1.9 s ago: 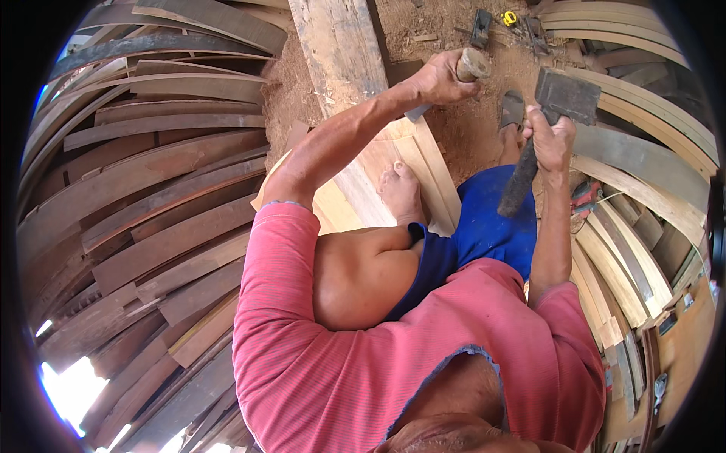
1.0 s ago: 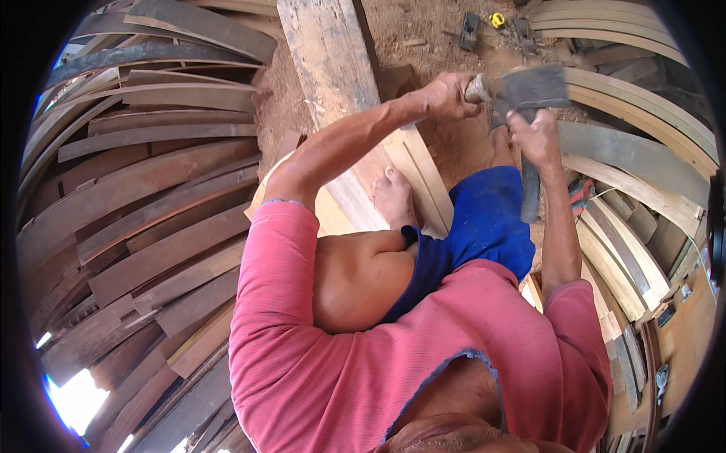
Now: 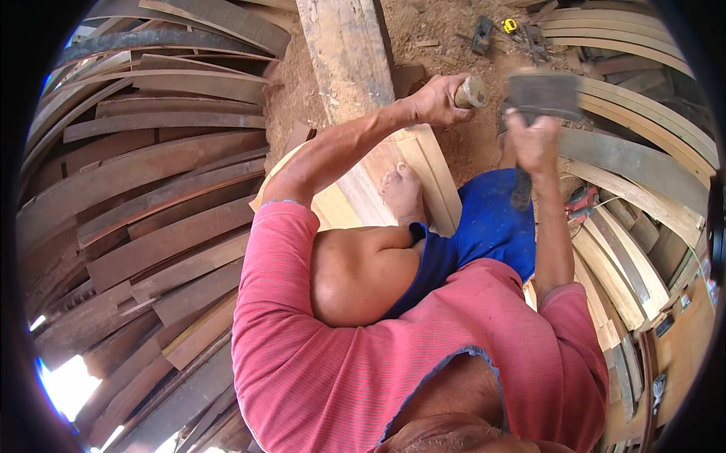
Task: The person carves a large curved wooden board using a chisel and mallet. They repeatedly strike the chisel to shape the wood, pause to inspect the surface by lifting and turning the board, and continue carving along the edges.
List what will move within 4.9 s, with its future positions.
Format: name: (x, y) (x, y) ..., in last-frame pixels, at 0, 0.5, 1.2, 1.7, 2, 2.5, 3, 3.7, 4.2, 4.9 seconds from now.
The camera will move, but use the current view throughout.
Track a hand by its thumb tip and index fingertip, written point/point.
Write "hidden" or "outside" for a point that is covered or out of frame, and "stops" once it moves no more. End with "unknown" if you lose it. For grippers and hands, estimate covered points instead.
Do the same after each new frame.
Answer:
wooden-handled chisel: (448, 103) (450, 106) (435, 87) (447, 107) (449, 105) (429, 122) (440, 103) (436, 109) (438, 117) (334, 138)
dark block-headed mallet: (537, 122) (522, 120) (539, 133) (518, 119) (547, 119) (503, 140) (554, 128) (545, 132) (511, 131) (515, 147)
left hand: (473, 114)/(476, 93) (475, 114)/(478, 95) (467, 89)/(465, 70) (473, 118)/(476, 94) (474, 116)/(476, 94) (454, 130)/(459, 112) (472, 106)/(471, 87) (465, 118)/(468, 98) (464, 126)/(472, 107) (372, 137)/(351, 116)
right hand: (511, 111)/(517, 123) (504, 114)/(510, 123) (518, 124)/(519, 128) (507, 111)/(513, 121) (515, 103)/(514, 110) (492, 139)/(496, 134) (531, 115)/(531, 119) (513, 118)/(514, 121) (495, 127)/(497, 121) (499, 142)/(503, 149)

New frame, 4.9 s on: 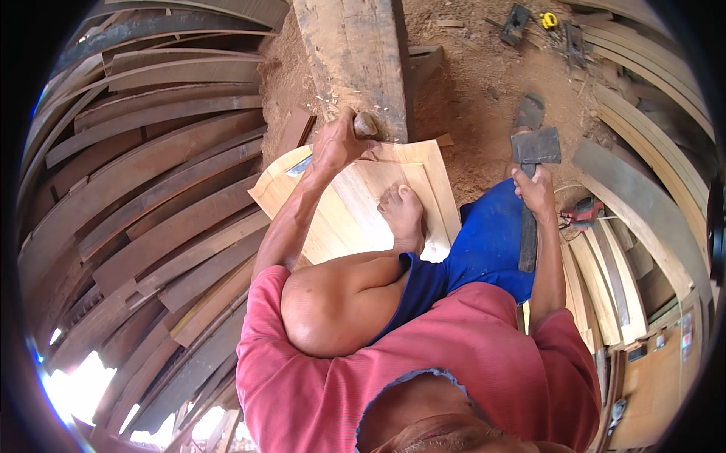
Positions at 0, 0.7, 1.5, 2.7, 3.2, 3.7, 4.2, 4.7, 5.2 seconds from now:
wooden-handled chisel: (335, 144) (332, 140) (460, 123) (459, 136) (458, 140) (467, 137) (464, 137) (447, 119) (448, 140)
dark block-headed mallet: (532, 178) (522, 165) (592, 207) (583, 206) (540, 187) (558, 196) (541, 184) (545, 188) (588, 204)
left hand: (378, 146)/(355, 119) (377, 140)/(357, 119) (497, 137)/(504, 116) (491, 149)/(499, 128) (488, 161)/(499, 138) (491, 157)/(502, 138) (493, 155)/(500, 134) (486, 132)/(488, 110) (480, 155)/(486, 130)
right hand: (516, 169)/(518, 176) (504, 159)/(509, 162) (581, 185)/(581, 182) (562, 178)/(563, 179) (521, 178)/(526, 171) (528, 173)/(533, 166) (524, 167)/(523, 167) (527, 176)/(526, 175) (565, 177)/(564, 177)

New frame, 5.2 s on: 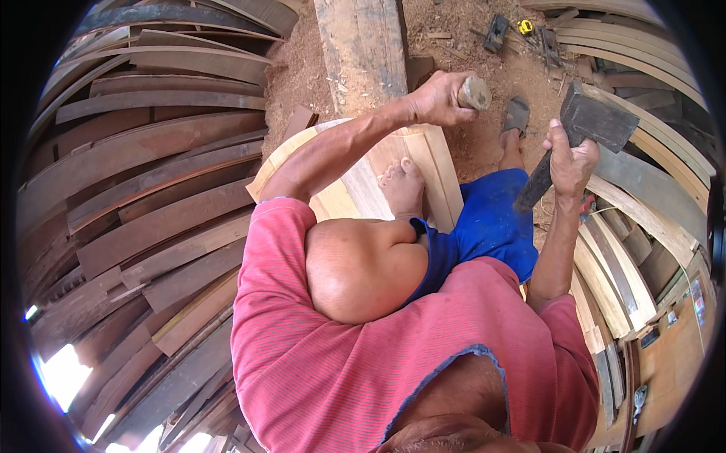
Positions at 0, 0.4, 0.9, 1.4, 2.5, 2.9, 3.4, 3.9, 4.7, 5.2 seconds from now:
wooden-handled chisel: (448, 104) (456, 100) (435, 117) (446, 79) (463, 106) (463, 83) (465, 96) (470, 103) (474, 101) (433, 93)
dark block-headed mallet: (579, 142) (554, 135) (515, 143) (558, 148) (539, 133) (570, 136) (580, 134) (553, 126) (548, 128) (527, 153)
left hand: (477, 114)/(480, 94) (483, 114)/(488, 94) (468, 125)/(472, 109) (480, 78)/(477, 61) (489, 114)/(492, 94) (498, 86)/(495, 70) (496, 103)/(496, 83) (501, 114)/(505, 94) (504, 114)/(510, 94) (461, 110)/(458, 93)
right hand: (554, 120)/(552, 124) (524, 120)/(523, 123) (504, 141)/(507, 138) (537, 129)/(539, 131) (520, 123)/(525, 123) (553, 117)/(553, 117) (561, 113)/(561, 114) (534, 119)/(538, 118) (531, 115)/(535, 121) (508, 149)/(511, 158)

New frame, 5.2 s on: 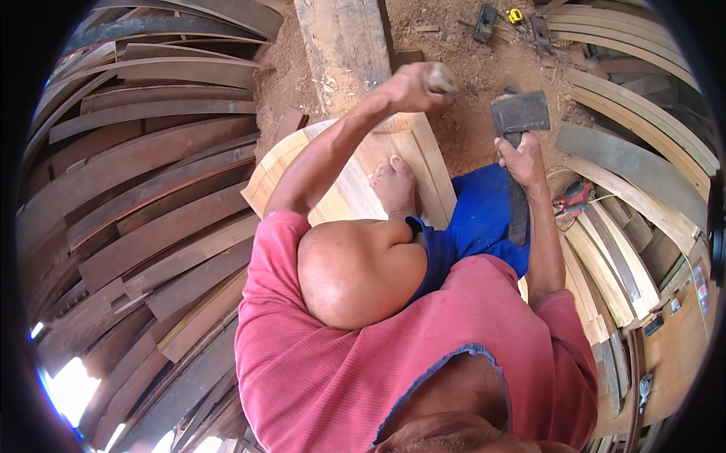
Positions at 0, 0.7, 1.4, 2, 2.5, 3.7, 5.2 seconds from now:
wooden-handled chisel: (417, 91) (299, 100) (292, 77) (288, 79) (284, 82) (422, 93) (420, 81)
dark block-headed mallet: (518, 145) (497, 142) (475, 147) (479, 137) (515, 97) (566, 140) (527, 144)
left hand: (446, 105)/(443, 88) (340, 90)/(312, 53) (319, 91)/(307, 38) (318, 89)/(301, 43) (330, 80)/(313, 42) (461, 103)/(460, 88) (461, 83)/(455, 67)
right hand: (498, 142)/(502, 152) (477, 133)/(482, 137) (460, 136)/(461, 141) (466, 124)/(466, 128) (498, 83)/(500, 86) (542, 121)/(541, 121) (511, 136)/(513, 139)

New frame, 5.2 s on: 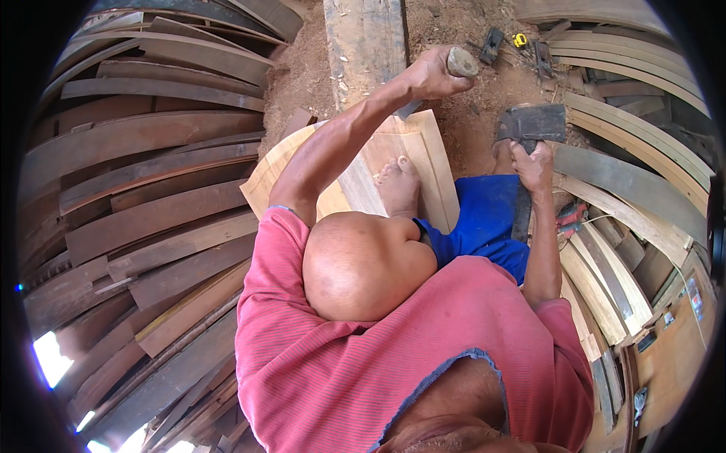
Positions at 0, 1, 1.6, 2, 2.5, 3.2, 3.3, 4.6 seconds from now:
wooden-handled chisel: (436, 83) (486, 174) (513, 142) (525, 128) (506, 157) (513, 129) (510, 128) (434, 90)
dark block-headed mallet: (530, 151) (494, 148) (522, 120) (522, 108) (508, 143) (522, 112) (521, 112) (546, 135)
left hand: (474, 87)/(468, 73) (469, 177)/(478, 149) (393, 146)/(347, 121) (392, 143)/(335, 130) (376, 143)/(333, 148) (445, 156)/(419, 114) (457, 165)/(439, 111) (469, 98)/(467, 75)
right hand: (515, 142)/(517, 146) (484, 134)/(481, 131) (509, 112)/(508, 111) (505, 103)/(506, 104) (494, 138)/(496, 140) (506, 100)/(501, 101) (505, 95)/(499, 96) (528, 118)/(526, 112)

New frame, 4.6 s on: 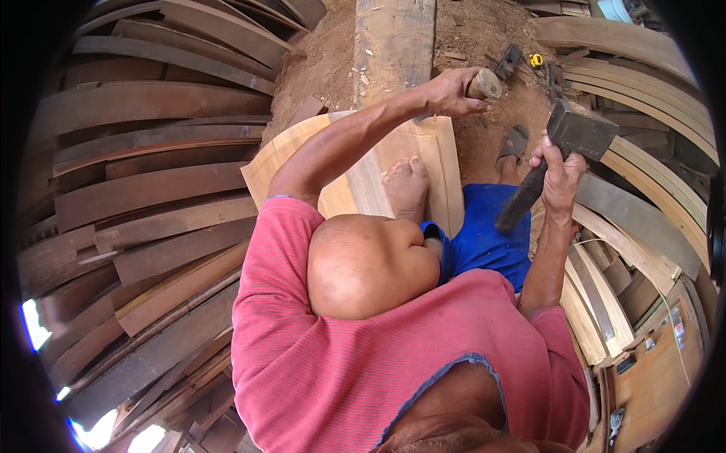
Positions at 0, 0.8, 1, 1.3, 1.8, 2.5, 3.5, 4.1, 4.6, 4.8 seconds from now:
wooden-handled chisel: (458, 97) (465, 114) (467, 117) (440, 117) (460, 100) (454, 88) (467, 115) (466, 117) (427, 107) (430, 75)
dark block-headed mallet: (561, 156) (556, 168) (535, 164) (513, 156) (566, 169) (573, 172) (536, 155) (532, 157) (508, 161) (534, 165)
left hand: (491, 110)/(492, 88) (494, 137)/(499, 116) (496, 139)/(497, 120) (467, 135)/(471, 118) (488, 114)/(496, 97) (486, 96)/(488, 81) (491, 133)/(498, 114) (489, 138)/(495, 119) (453, 123)/(461, 107) (467, 87)/(465, 69)
right hand: (547, 138)/(545, 132) (536, 147)/(533, 147) (519, 149)/(519, 149) (501, 158)/(508, 159) (548, 147)/(549, 148) (557, 149)/(556, 152) (518, 143)/(521, 147) (523, 145)/(526, 147) (496, 161)/(505, 166) (517, 155)/(516, 165)

